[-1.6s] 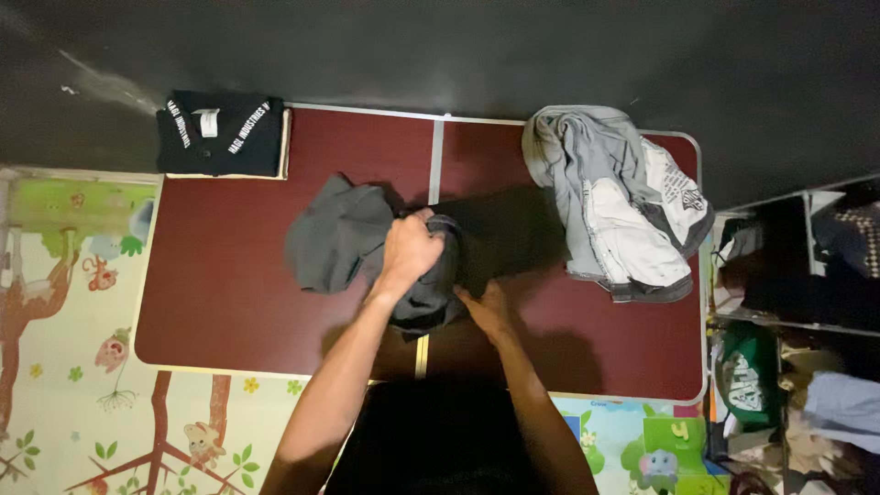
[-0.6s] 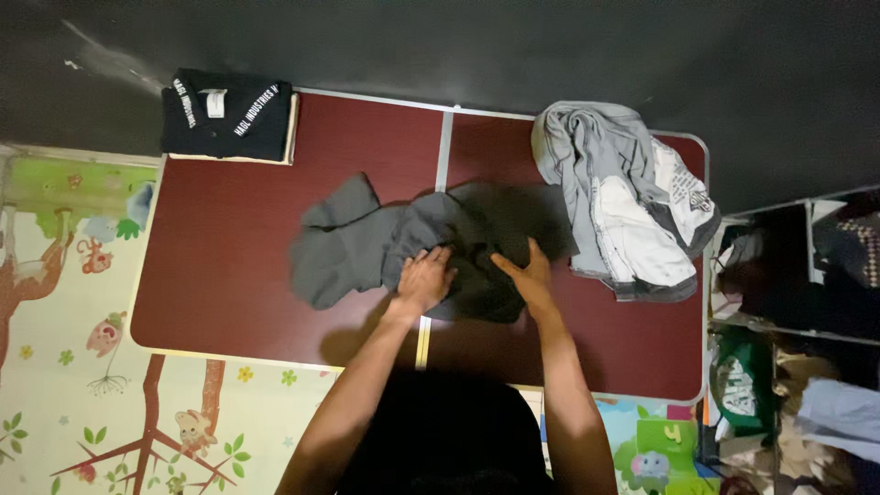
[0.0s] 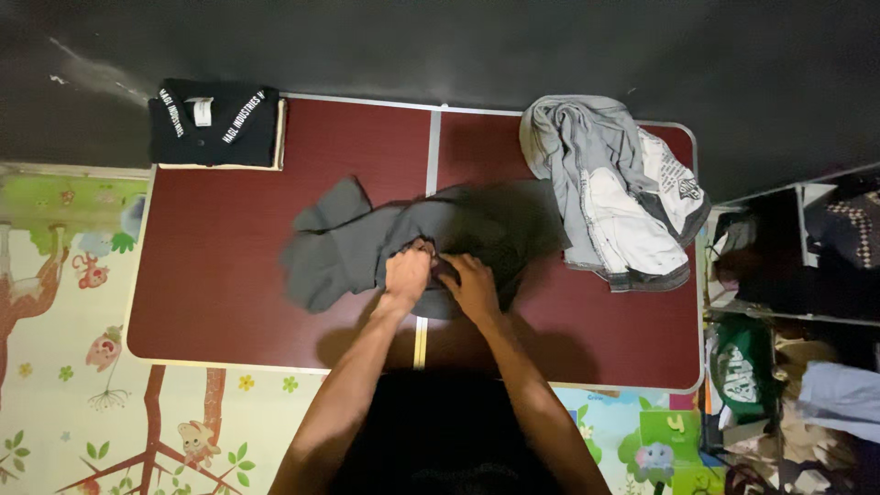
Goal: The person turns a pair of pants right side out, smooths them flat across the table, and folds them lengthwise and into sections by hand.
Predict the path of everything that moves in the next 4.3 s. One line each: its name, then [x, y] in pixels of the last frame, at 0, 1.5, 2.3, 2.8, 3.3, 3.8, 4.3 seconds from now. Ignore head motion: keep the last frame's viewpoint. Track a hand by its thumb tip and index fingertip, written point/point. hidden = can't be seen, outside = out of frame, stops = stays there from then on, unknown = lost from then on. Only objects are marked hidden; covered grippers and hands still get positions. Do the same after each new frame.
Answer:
dark gray pants: [429, 234] [414, 252] [416, 260] [401, 257] [373, 250] [367, 252] [398, 258]
left hand: [423, 259]/[425, 256] [365, 209]/[362, 210] [405, 243]/[411, 237] [375, 214]/[394, 215] [411, 227]/[425, 232] [397, 230]/[410, 226] [388, 236]/[388, 233]
right hand: [437, 279]/[444, 254] [480, 266]/[480, 258] [500, 254]/[500, 243] [502, 274]/[482, 249] [440, 271]/[440, 252] [428, 270]/[429, 253] [485, 242]/[484, 238]

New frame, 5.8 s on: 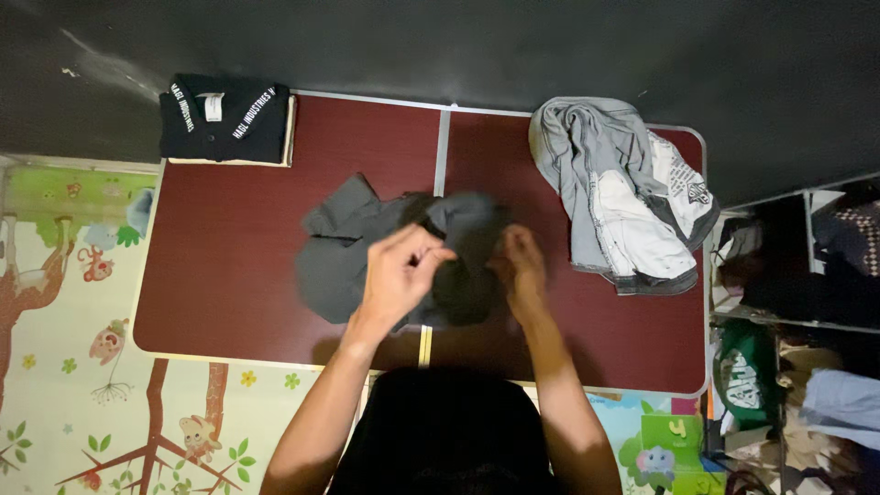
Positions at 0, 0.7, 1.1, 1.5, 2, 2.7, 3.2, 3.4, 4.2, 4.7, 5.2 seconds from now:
dark gray pants: [406, 261] [388, 261] [393, 257] [399, 261] [417, 264] [413, 267] [392, 260] [394, 260] [397, 263] [390, 263] [377, 262]
left hand: [443, 248]/[443, 252] [455, 254]/[451, 244] [458, 269]/[449, 252] [432, 247]/[432, 249] [407, 227]/[415, 232] [403, 237]/[407, 240] [461, 282]/[468, 257] [464, 290]/[462, 277] [443, 245]/[443, 240] [424, 236]/[428, 237] [443, 245]/[438, 243]
right hand: [509, 236]/[502, 233] [467, 258]/[475, 240] [494, 253]/[496, 239] [498, 257]/[502, 241] [509, 265]/[508, 239] [514, 250]/[516, 246] [482, 270]/[483, 268] [488, 267]/[488, 267] [475, 253]/[477, 250] [444, 296]/[464, 291] [452, 266]/[456, 242]

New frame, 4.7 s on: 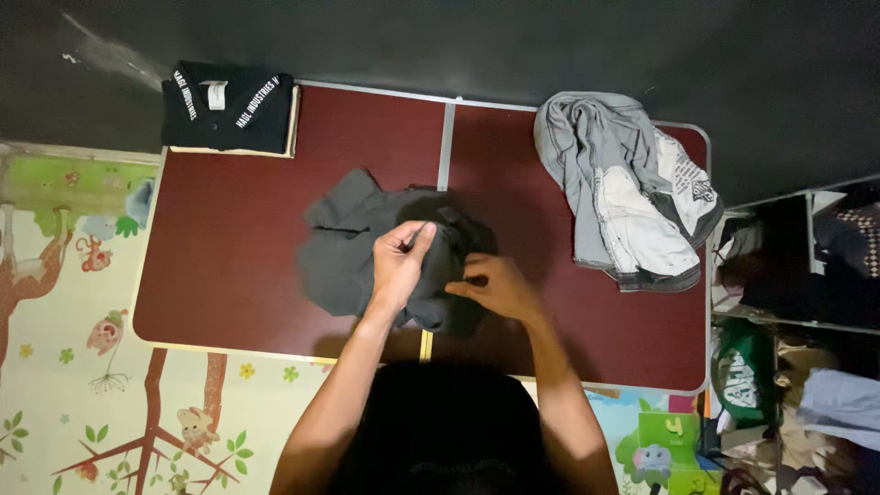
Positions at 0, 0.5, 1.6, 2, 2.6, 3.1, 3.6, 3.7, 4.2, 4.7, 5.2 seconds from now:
dark gray pants: [396, 256] [384, 254] [413, 254] [392, 248] [406, 253] [396, 248] [380, 249] [380, 250] [389, 251] [424, 256] [387, 250]
left hand: [431, 229]/[435, 230] [450, 238]/[446, 236] [401, 220]/[413, 224] [449, 245]/[459, 238] [440, 227]/[444, 244] [468, 252]/[458, 234] [450, 233]/[432, 244] [452, 231]/[436, 245] [444, 262]/[449, 236] [421, 254]/[427, 242] [465, 265]/[457, 239]
right hand: [450, 290]/[470, 285] [459, 260]/[463, 235] [497, 248]/[496, 233] [494, 240]/[496, 227] [521, 231]/[520, 227] [499, 234]/[496, 232] [462, 259]/[474, 240] [448, 264]/[461, 238] [473, 245]/[474, 244] [506, 249]/[506, 252] [498, 243]/[485, 231]

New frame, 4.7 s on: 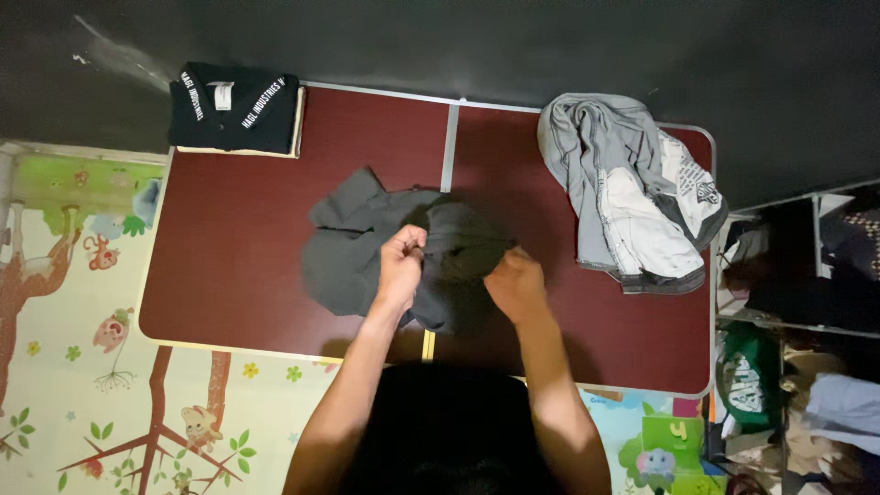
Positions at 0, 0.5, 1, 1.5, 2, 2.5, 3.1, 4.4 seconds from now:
dark gray pants: [424, 258] [387, 252] [396, 251] [383, 251] [387, 250] [416, 258] [396, 253] [407, 261]
left hand: [421, 256]/[426, 244] [464, 266]/[455, 241] [463, 275]/[474, 257] [449, 247]/[446, 237] [453, 263]/[444, 242] [405, 233]/[405, 219] [464, 267]/[454, 243] [432, 263]/[428, 253]
right hand: [505, 251]/[506, 253] [498, 244]/[485, 233] [498, 242]/[486, 232] [460, 259]/[468, 236] [486, 240]/[476, 242] [517, 235]/[508, 228] [468, 252]/[468, 239] [508, 263]/[508, 241]

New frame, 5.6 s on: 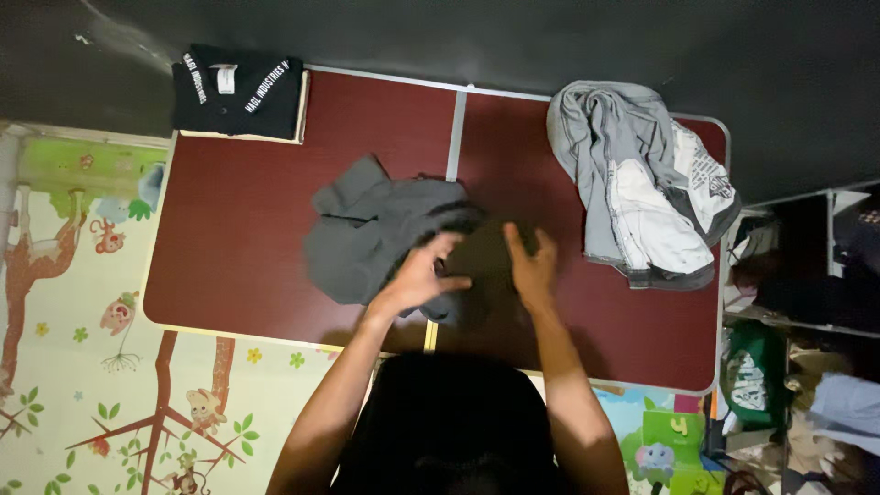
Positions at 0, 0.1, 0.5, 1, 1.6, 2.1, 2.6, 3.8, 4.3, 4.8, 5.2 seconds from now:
dark gray pants: [406, 241] [414, 243] [434, 249] [412, 257] [449, 262] [445, 259] [437, 248] [436, 241] [440, 243] [440, 261] [437, 259]
left hand: [465, 282]/[460, 243] [463, 282]/[459, 267] [406, 262]/[370, 226] [452, 281]/[448, 234] [442, 246]/[448, 244] [425, 239]/[408, 214] [422, 240]/[402, 236] [451, 261]/[450, 253] [446, 254]/[428, 256] [429, 231]/[412, 238] [423, 217]/[404, 224]
right hand: [503, 233]/[524, 232] [533, 222]/[563, 224] [571, 251]/[604, 226] [450, 236]/[456, 221] [479, 235]/[470, 225] [505, 234]/[505, 219] [436, 270]/[443, 244] [452, 275]/[455, 240] [453, 262]/[455, 256] [452, 274]/[455, 270] [454, 284]/[457, 278]

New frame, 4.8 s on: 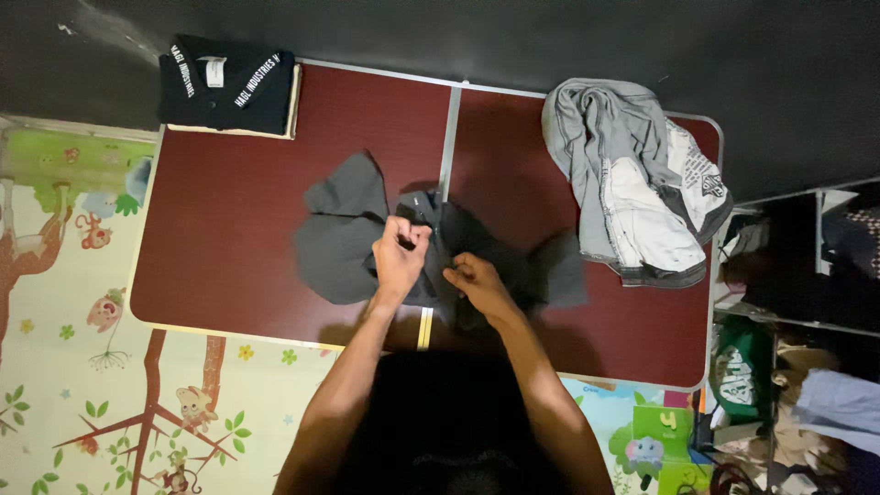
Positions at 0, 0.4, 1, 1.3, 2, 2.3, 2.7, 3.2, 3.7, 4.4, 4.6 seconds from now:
dark gray pants: [435, 258] [432, 257] [434, 257] [433, 259] [439, 265] [446, 271] [443, 268] [442, 272] stops
left hand: [424, 228]/[406, 235] [418, 214]/[399, 221] [430, 229]/[421, 224] [426, 231]/[417, 206] [433, 242]/[428, 237] [445, 255]/[440, 248] [435, 236]/[437, 231] [446, 252]/[448, 242] [448, 250]/[450, 241] [450, 251]/[459, 232] [448, 255]/[450, 234]
right hand: [446, 272]/[449, 267] [448, 282]/[452, 276] [451, 285]/[456, 276] [450, 292]/[452, 276] [456, 260]/[459, 244] [459, 231]/[453, 206] [462, 242]/[466, 233] [461, 256]/[465, 251] [463, 259]/[470, 254] [459, 267]/[465, 263] [466, 265]/[473, 260]

